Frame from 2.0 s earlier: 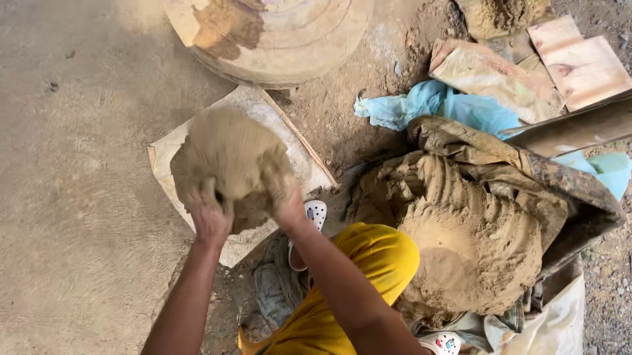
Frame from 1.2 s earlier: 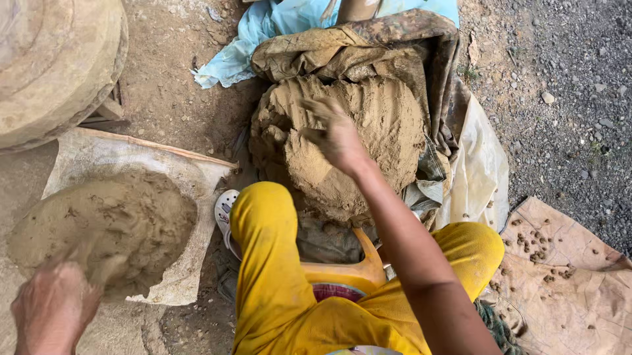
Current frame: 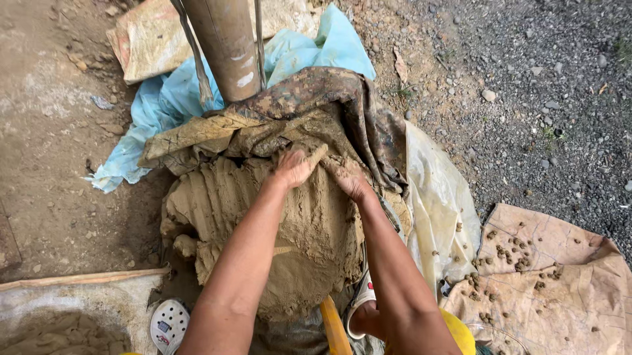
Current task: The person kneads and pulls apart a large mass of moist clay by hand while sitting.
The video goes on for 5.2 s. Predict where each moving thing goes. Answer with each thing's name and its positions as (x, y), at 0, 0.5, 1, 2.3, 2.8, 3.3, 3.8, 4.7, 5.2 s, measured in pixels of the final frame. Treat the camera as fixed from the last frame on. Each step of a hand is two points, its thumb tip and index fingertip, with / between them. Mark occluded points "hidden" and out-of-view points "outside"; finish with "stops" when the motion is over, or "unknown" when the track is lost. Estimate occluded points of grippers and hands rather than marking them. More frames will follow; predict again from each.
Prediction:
handful of moist clay: hidden hidden (310, 271) (296, 264) (290, 272) (277, 270) (284, 281) (285, 262) (291, 265)
left hand: (311, 172)/(304, 149) (308, 195)/(301, 175) (293, 255)/(287, 253) (296, 304)/(275, 265) (291, 313)/(269, 265) (212, 282)/(202, 265) (278, 319)/(256, 265) (282, 301)/(261, 252) (285, 298)/(264, 250)
right hand: (334, 164)/(326, 160) (328, 192)/(328, 191) (301, 273)/(319, 276) (288, 166)/(291, 150) (289, 171)/(285, 172) (311, 247)/(318, 242) (312, 272)/(310, 254) (306, 197)/(316, 178) (315, 232)/(318, 222)

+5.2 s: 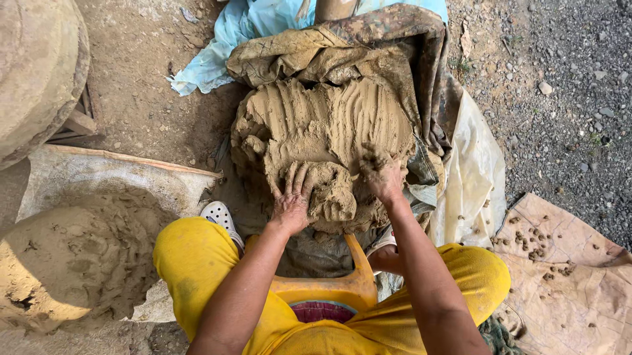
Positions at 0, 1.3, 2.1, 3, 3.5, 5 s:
handful of moist clay: (329, 191) (332, 182) (327, 152) (337, 169) (325, 161) (320, 159)
left hand: (316, 222)/(310, 171) (300, 170)/(310, 159) (304, 153)/(314, 148) (333, 179)/(303, 133) (305, 144)/(303, 128) (308, 160)/(309, 146)
right hand: (358, 165)/(360, 160) (367, 178)/(357, 167) (361, 151)/(337, 151) (356, 178)/(353, 165) (356, 158)/(334, 144) (335, 189)/(331, 161)

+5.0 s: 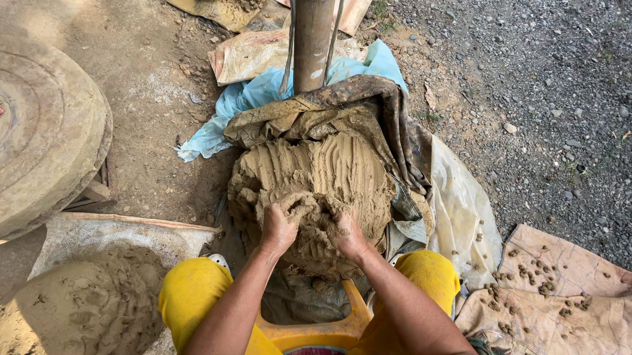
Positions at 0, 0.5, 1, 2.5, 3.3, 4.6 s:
handful of moist clay: (314, 209) (318, 207) (320, 204) (323, 207) (330, 204) (318, 211)
left hand: (302, 210)/(302, 198) (306, 216)/(304, 192) (308, 219)/(304, 199) (314, 212)/(312, 200) (317, 214)/(321, 199) (308, 217)/(305, 202)
right hand: (331, 236)/(324, 210) (332, 223)/(336, 210) (330, 214)/(323, 211) (330, 221)/(328, 202) (366, 209)/(343, 206) (343, 236)/(335, 205)

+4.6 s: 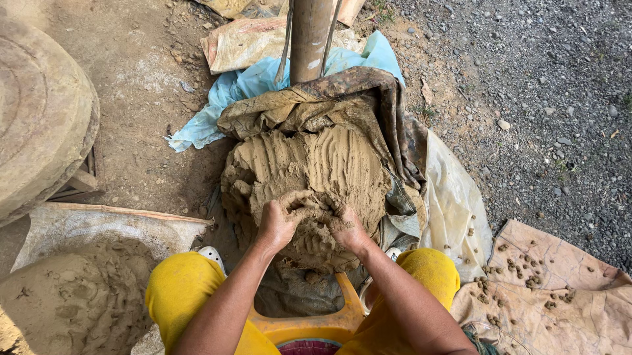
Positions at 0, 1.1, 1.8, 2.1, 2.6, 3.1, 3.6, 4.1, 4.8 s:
left hand: (304, 213)/(301, 197) (308, 211)/(311, 191) (312, 202)/(312, 188) (298, 217)/(301, 203) (310, 216)/(307, 183) (308, 211)/(301, 183) (316, 215)/(307, 191) (310, 216)/(309, 196) (306, 211)/(305, 195)
right hand: (339, 232)/(331, 200) (339, 208)/(331, 193) (335, 212)/(333, 202) (332, 213)/(333, 203) (326, 215)/(326, 205) (338, 222)/(336, 199) (324, 215)/(317, 199) (323, 219)/(320, 198) (328, 212)/(324, 200)

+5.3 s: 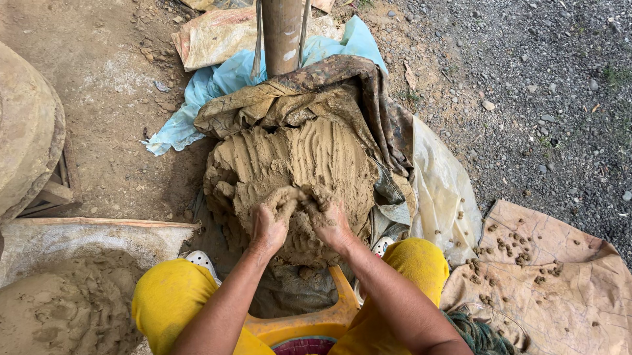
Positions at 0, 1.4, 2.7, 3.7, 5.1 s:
handful of moist clay: (305, 199) (306, 201) (304, 185) (299, 199) (313, 199)
left hand: (289, 199)/(294, 195) (287, 203)/(286, 192) (288, 202)/(283, 184) (293, 210)/(292, 187) (292, 211)/(294, 196)
right hand: (322, 216)/(316, 209) (314, 214)/(311, 197) (323, 203)/(314, 189) (312, 213)/(308, 193) (322, 211)/(320, 193)

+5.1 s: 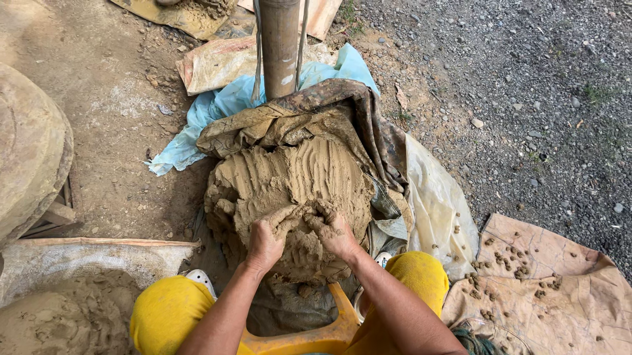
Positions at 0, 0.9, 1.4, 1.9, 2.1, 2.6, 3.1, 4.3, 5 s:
left hand: (287, 225)/(289, 211) (292, 218)/(291, 204) (279, 216)/(273, 195) (260, 213)/(283, 206) (288, 220)/(283, 199) (293, 224)/(289, 218) (281, 224)/(278, 194) (300, 226)/(280, 192) (303, 237)/(301, 205)
right hand: (317, 225)/(316, 208) (321, 221)/(322, 206) (314, 207)/(309, 195) (314, 234)/(308, 212) (304, 240)/(305, 208) (318, 219)/(321, 203) (306, 226)/(304, 206) (318, 217)/(316, 201) (320, 219)/(314, 214)

